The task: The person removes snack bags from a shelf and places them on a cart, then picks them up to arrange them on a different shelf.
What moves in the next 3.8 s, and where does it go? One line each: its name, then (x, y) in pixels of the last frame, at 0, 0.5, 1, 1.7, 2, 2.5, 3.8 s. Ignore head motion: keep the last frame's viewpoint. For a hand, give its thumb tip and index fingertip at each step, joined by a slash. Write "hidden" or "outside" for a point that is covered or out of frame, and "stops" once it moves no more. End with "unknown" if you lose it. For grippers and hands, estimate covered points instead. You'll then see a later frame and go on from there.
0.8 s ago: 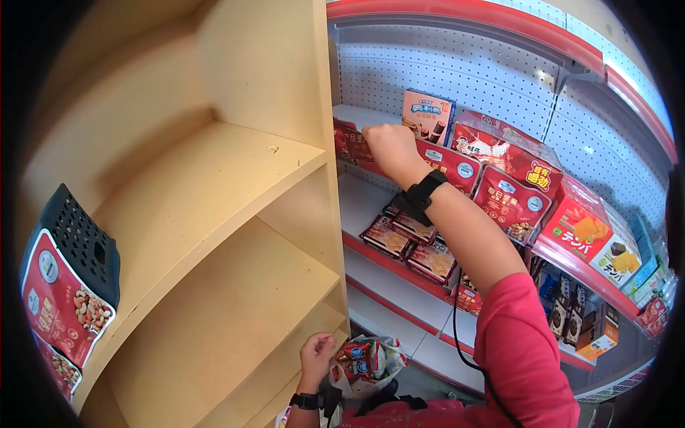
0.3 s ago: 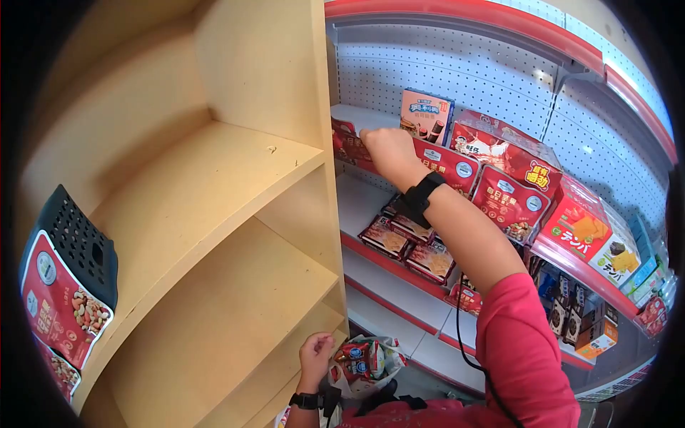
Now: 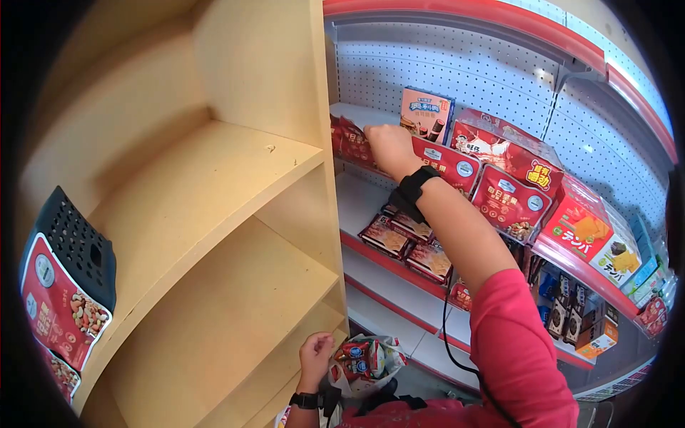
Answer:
left hand: (330, 339)/(329, 335) (329, 338)/(329, 334) (322, 342)/(322, 338) (315, 366)/(316, 362) (319, 380)/(320, 377) (313, 421)/(304, 419) outside
right hand: (375, 141)/(371, 138) (371, 134)/(372, 134) (369, 141)/(371, 134) (392, 285)/(394, 278) (441, 379)/(444, 374) outside outside

